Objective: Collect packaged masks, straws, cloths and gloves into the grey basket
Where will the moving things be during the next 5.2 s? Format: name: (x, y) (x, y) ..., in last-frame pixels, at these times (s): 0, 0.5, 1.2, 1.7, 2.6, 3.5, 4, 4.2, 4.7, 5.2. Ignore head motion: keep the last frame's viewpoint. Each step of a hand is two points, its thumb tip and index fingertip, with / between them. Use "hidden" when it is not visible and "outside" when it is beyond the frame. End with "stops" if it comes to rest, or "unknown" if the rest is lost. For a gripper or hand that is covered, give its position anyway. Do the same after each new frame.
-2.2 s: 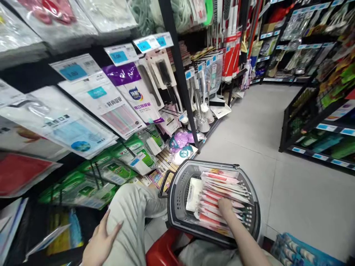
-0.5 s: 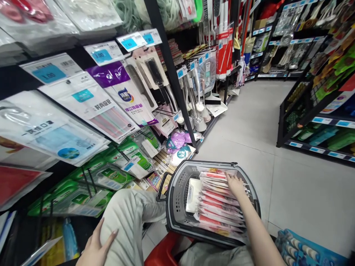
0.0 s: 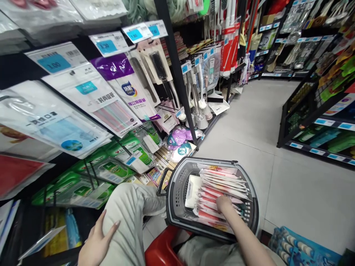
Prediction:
clear packet of disposable gloves: hidden hidden hidden hidden (218, 164) (219, 174) (216, 173) (216, 173) (216, 173) hidden
clear packet of disposable gloves: hidden hidden hidden hidden (215, 223) (215, 223) (207, 221) (207, 215) (216, 154) (218, 173)
right hand: (219, 211)/(219, 204) (210, 201)/(211, 201) (224, 171)/(225, 170) (220, 176)/(223, 175) (231, 162)/(229, 163) (233, 173)/(233, 175) (216, 232)/(214, 219) (220, 219)/(215, 214) (232, 156)/(228, 153) (228, 170)/(225, 169)

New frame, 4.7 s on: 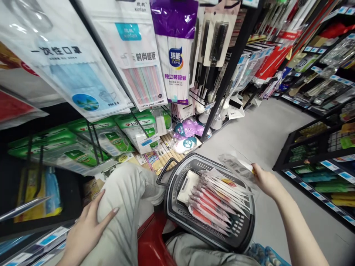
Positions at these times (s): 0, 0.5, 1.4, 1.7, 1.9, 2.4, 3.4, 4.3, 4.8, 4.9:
clear packet of disposable gloves: (237, 166) (223, 180) (224, 179) (224, 179) (224, 179) (224, 179) hidden hidden hidden hidden
clear packet of disposable gloves: hidden hidden (208, 209) (207, 209) (206, 203) (231, 165) (222, 177) stops
right hand: (257, 175)/(251, 169) (235, 182)/(232, 179) (217, 196)/(219, 193) (212, 217)/(210, 216) (219, 210)/(218, 214) (243, 169)/(242, 171) (229, 175)/(230, 175) (235, 179)/(235, 181) (232, 185)/(232, 182) (231, 185)/(229, 181)

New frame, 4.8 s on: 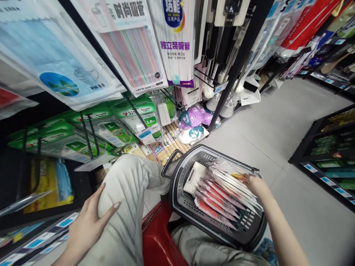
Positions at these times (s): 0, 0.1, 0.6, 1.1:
right hand: (244, 182)/(243, 178) (242, 181)/(240, 176) (248, 181)/(243, 175) (240, 174)/(239, 173)

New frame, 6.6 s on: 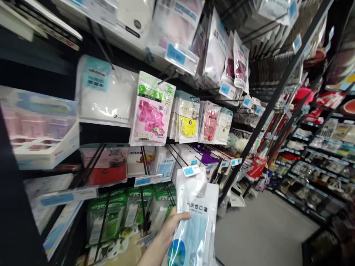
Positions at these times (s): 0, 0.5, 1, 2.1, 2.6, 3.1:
bunch of blue face mask packs: (193, 225) outside (168, 257) outside outside outside
left hand: (189, 217)/(186, 208) (183, 252)/(188, 238) outside/(172, 237) outside outside outside

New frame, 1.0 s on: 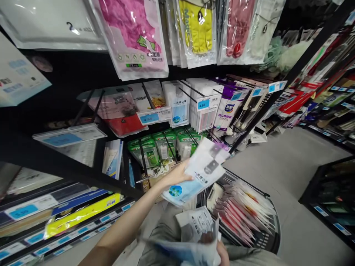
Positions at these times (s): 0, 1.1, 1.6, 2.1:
bunch of blue face mask packs: (195, 174) (177, 193) (210, 193) (216, 227)
white and blue face mask packs: (191, 240) (197, 250) (207, 240) (216, 230)
left hand: (194, 181)/(197, 162) (174, 192)/(176, 184) (217, 207)/(217, 201) (221, 230)/(217, 217)
right hand: (210, 229)/(202, 225) (208, 239)/(202, 232) unknown

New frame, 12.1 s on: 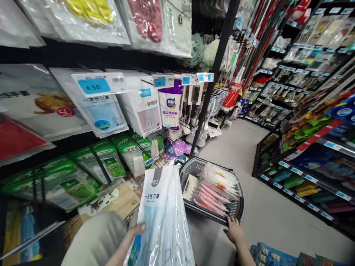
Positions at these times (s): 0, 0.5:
left hand: (152, 221)/(148, 221) (156, 219)/(165, 217)

